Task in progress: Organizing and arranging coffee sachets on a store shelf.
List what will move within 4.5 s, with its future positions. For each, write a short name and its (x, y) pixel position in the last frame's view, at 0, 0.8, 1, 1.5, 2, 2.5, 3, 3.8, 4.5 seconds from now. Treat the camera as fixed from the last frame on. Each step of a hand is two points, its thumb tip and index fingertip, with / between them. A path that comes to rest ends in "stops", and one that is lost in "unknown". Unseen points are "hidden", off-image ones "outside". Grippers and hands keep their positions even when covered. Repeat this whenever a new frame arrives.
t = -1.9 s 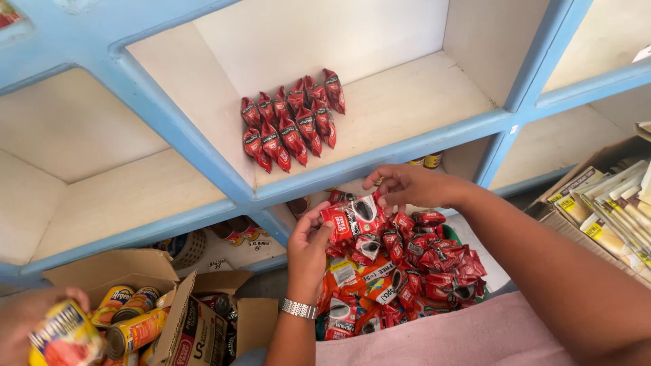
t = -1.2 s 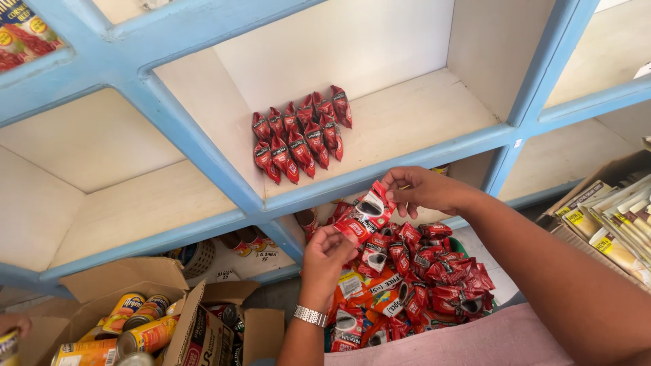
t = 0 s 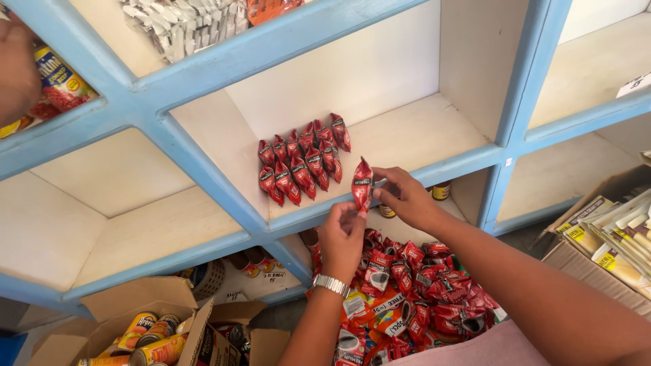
red coffee sachet: (362, 186) (354, 165) (355, 156) (345, 154) (338, 154) stops
left hand: (365, 213)/(356, 208) (360, 178)/(355, 180) (361, 178)/(357, 180) (357, 175)/(355, 177) (356, 174)/(350, 176) (355, 175)/(348, 166) (355, 176)/(346, 162) (355, 175)/(352, 166) (376, 225)/(369, 197)
right hand: (375, 194)/(372, 170) (375, 181)/(371, 163) (376, 177)/(371, 167) (366, 165)/(360, 153) (363, 171)/(355, 154) (359, 169)/(358, 152) (365, 173)/(352, 148) (367, 171)/(355, 154) (368, 169)/(367, 154)

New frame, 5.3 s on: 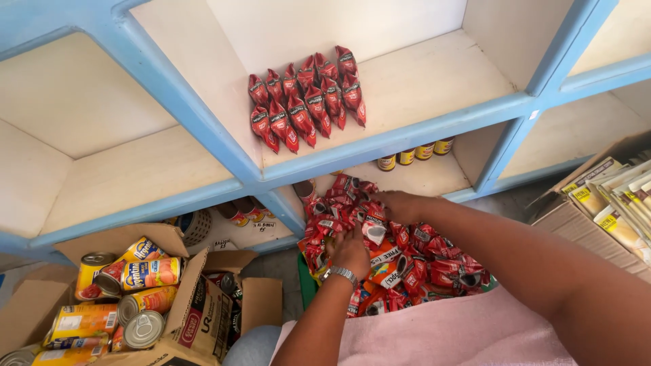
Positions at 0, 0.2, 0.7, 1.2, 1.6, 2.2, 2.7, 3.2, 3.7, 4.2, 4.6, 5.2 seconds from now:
red coffee sachet: (373, 228) (375, 230) (377, 232) (370, 226) (360, 200) (372, 196) (385, 182) (403, 141) (411, 119) (413, 107) (405, 104) (374, 84)
left hand: (366, 248)/(356, 220) (360, 256)/(356, 224) (378, 251)/(364, 229) (358, 215)/(357, 212) (336, 198)/(337, 195) (352, 205)/(352, 203) (370, 203)/(367, 204) (384, 163)/(381, 161) (400, 135)/(394, 133) (405, 137)/(399, 130) (412, 151)/(403, 128) (409, 136)/(388, 108)
right hand: (383, 213)/(370, 194) (384, 220)/(374, 198) (386, 227)/(376, 218) (374, 218)/(364, 205) (379, 197)/(370, 188) (393, 183)/(380, 172) (401, 155)/(392, 148) (417, 123)/(411, 104) (412, 137)/(411, 105) (415, 127)/(412, 108) (411, 115)/(408, 101) (383, 100)/(381, 88)

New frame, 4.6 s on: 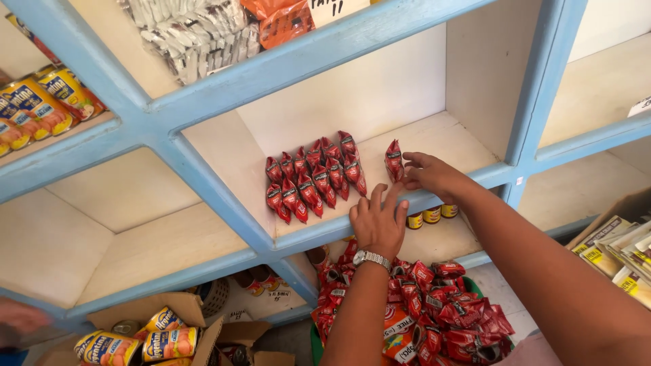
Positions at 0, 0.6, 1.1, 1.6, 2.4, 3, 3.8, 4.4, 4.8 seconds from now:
red coffee sachet: (394, 162) (361, 147) (343, 144) (340, 145) (347, 145) (352, 147) stops
left hand: (405, 201)/(395, 182) (403, 188)/(382, 164) (398, 189)/(371, 158) (398, 192)/(369, 160) (394, 192)/(371, 166) (391, 186)/(379, 172) (404, 259)/(412, 240) (362, 342)/(348, 324) (360, 349)/(354, 328)
right hand: (405, 169)/(402, 156) (379, 157)/(377, 146) (370, 146)/(369, 140) (364, 154)/(363, 143) (369, 160)/(360, 139) (379, 157)/(375, 131) (402, 195)/(402, 164) (402, 288)/(383, 276) (394, 301)/(374, 286)

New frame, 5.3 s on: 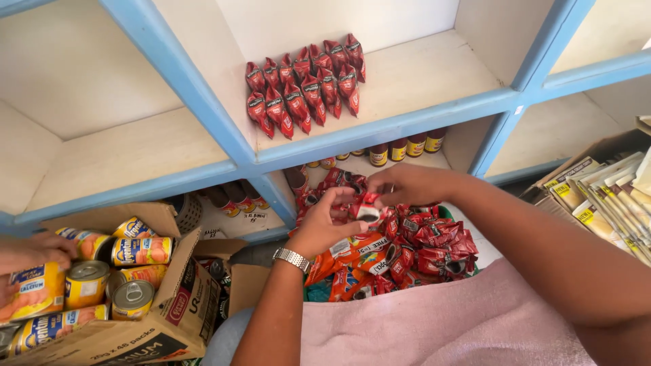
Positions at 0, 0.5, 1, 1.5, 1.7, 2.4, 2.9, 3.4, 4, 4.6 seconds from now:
red coffee sachet: (364, 209) (364, 184) (372, 181) (367, 182) (364, 184) (375, 181) (376, 167) (408, 102) (383, 84) (371, 77)
left hand: (364, 223)/(353, 198) (351, 203)/(350, 206) (353, 202)/(357, 205) (344, 201)/(344, 197) (342, 200)/(342, 196) (350, 201)/(344, 204) (358, 198)/(352, 194) (383, 142)/(374, 138) (378, 115)/(371, 114) (373, 112)/(369, 111)
right hand: (378, 207)/(375, 201) (383, 162)/(385, 172) (390, 152)/(389, 168) (382, 164)/(381, 167) (382, 179)/(375, 168) (390, 167)/(383, 165) (379, 152)/(382, 142) (397, 126)/(401, 99) (384, 99)/(380, 92) (371, 93)/(370, 80)

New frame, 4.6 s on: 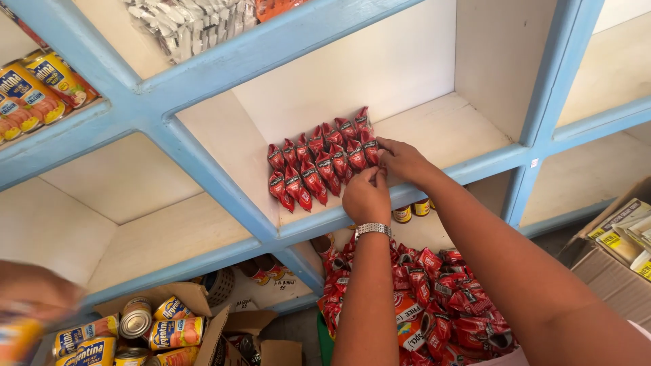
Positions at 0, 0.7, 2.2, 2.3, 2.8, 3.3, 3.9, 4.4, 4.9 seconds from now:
red coffee sachet: (370, 149) (369, 152) (376, 153) (377, 152) (379, 150) (384, 156) stops
red coffee sachet: hidden hidden hidden hidden hidden hidden hidden (406, 274) (396, 234)
left hand: (381, 170)/(378, 169) (380, 170)/(376, 171) (317, 188)/(304, 172) (316, 188)/(304, 171) (319, 192)/(299, 169) (362, 223)/(352, 200) (468, 341)/(433, 317) (399, 286)/(392, 276) (378, 242)/(375, 235)
right hand: (379, 151)/(377, 138) (373, 155)/(370, 139) (370, 156)/(371, 138) (370, 156)/(372, 137) (373, 145)/(379, 133) (378, 138)/(389, 128) (402, 196)/(398, 171) (426, 253)/(402, 238) (418, 227)/(408, 221)

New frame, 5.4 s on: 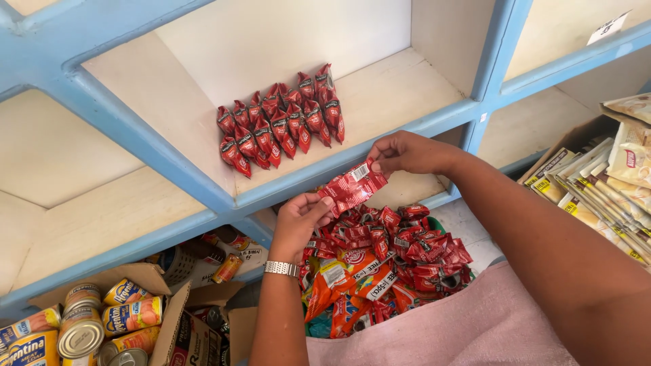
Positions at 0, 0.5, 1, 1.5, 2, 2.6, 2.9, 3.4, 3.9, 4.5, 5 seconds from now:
red coffee sachet: (353, 186) (353, 181) (352, 159) (377, 104) (366, 97) (356, 91) (348, 85) (332, 76) (334, 77) (329, 80) (332, 73)
left hand: (326, 201)/(327, 199) (329, 196)/(330, 197) (340, 178)/(337, 178) (376, 126)/(371, 127) (374, 121)/(360, 108) (374, 119)/(362, 97) (373, 116)/(353, 94) (371, 113)/(346, 91) (368, 114)/(345, 92) (370, 115)/(338, 93) (368, 110)/(343, 89)
right hand: (374, 170)/(368, 171) (373, 160)/(370, 163) (369, 139)/(365, 131) (389, 111)/(387, 91) (376, 102)/(375, 86) (363, 94)/(365, 80) (353, 89)/(355, 74) (342, 81)/(340, 66) (342, 82)/(339, 68) (340, 82)/(332, 72) (344, 76)/(338, 64)

